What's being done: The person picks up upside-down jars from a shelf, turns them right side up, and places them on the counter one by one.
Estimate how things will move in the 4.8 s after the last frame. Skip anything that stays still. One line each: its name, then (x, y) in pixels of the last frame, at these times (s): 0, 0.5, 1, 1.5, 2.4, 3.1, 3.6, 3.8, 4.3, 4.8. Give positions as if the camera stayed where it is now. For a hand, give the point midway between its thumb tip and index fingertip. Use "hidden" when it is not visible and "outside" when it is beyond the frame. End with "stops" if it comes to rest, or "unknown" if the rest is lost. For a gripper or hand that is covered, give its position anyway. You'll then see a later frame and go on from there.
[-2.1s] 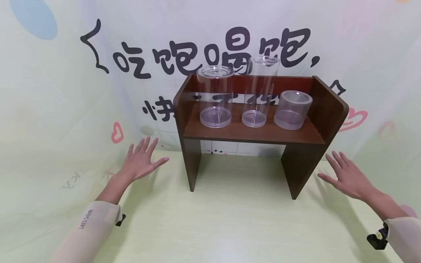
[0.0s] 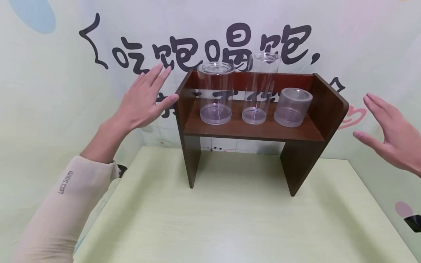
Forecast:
short frosted plastic jar: (292, 107) (292, 107) (292, 107) (292, 107) (292, 108) (293, 112) (291, 117) (290, 121) (279, 138) (272, 146)
right hand: (353, 115) (330, 101) (298, 98) (281, 101) (281, 96) (283, 101) (284, 107) (284, 111) (275, 128) (271, 135)

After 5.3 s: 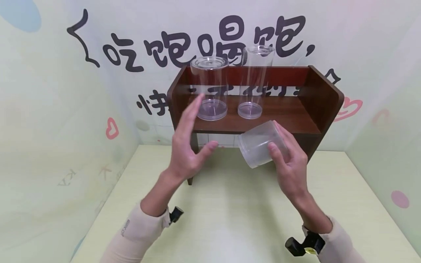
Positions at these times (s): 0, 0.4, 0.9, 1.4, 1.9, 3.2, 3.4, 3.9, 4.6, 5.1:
short frosted plastic jar: (262, 145) (259, 147) (253, 151) (242, 158) (224, 167) (185, 190) (183, 190) (179, 193) (174, 198) (173, 198)
left hand: (204, 118) (234, 143) (239, 153) (232, 159) (217, 167) (182, 183) (180, 183) (176, 188) (174, 193) (178, 192)
right hand: (265, 134) (263, 140) (257, 145) (249, 151) (257, 150) (292, 109) (298, 99) (302, 91) (304, 89) unknown

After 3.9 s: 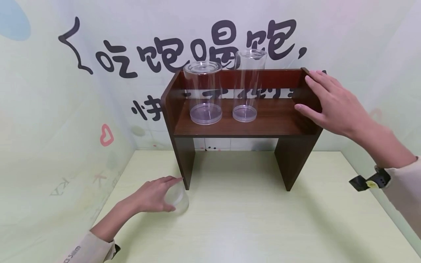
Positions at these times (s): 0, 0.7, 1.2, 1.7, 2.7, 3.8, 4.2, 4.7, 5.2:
short frosted plastic jar: (175, 198) (170, 203) stops
left hand: (173, 193) (170, 199) (175, 197) (190, 192) (198, 126) (193, 70) (194, 65) (197, 67) (197, 67)

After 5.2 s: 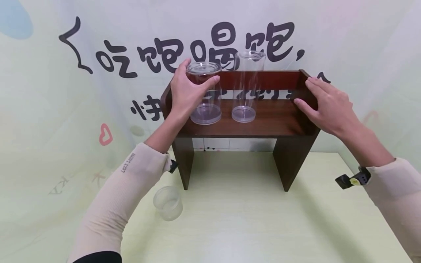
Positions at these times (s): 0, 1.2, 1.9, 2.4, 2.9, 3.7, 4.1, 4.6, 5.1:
large wide clear plastic jar: (205, 93) (204, 98) (209, 114) (213, 131) (224, 140) (244, 149) (252, 156) (262, 164) (273, 165)
left hand: (197, 67) (193, 71) (194, 87) (194, 105) (198, 118) (204, 133) (208, 144) (200, 132) (187, 91)
right hand: (295, 92) (294, 92) (295, 92) (292, 100) (273, 131) (259, 155) (267, 161) (278, 163) (290, 164)

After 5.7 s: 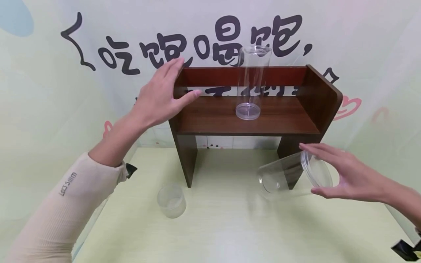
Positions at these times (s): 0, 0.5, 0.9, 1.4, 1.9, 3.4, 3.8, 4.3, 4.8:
large wide clear plastic jar: (293, 175) (301, 191) (308, 200) (315, 198) (316, 197) stops
left hand: (185, 74) (185, 83) (186, 84) stops
right hand: (300, 170) (301, 180) (302, 189) (307, 191) (308, 191) (291, 130) (280, 100) (264, 71) (254, 59)

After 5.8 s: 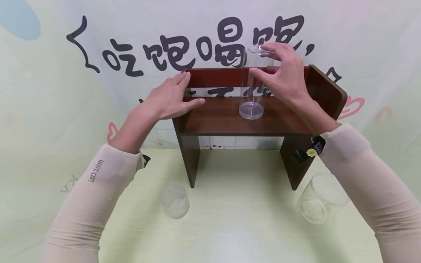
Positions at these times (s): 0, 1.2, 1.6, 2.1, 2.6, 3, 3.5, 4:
tall narrow clear plastic jar: (257, 82) (272, 97) (281, 111) (285, 131) (285, 143) (283, 149) (277, 150) (277, 150)
right hand: (250, 59) (274, 74) (285, 92) (293, 113) (295, 127) (299, 134) (299, 138) (301, 140)

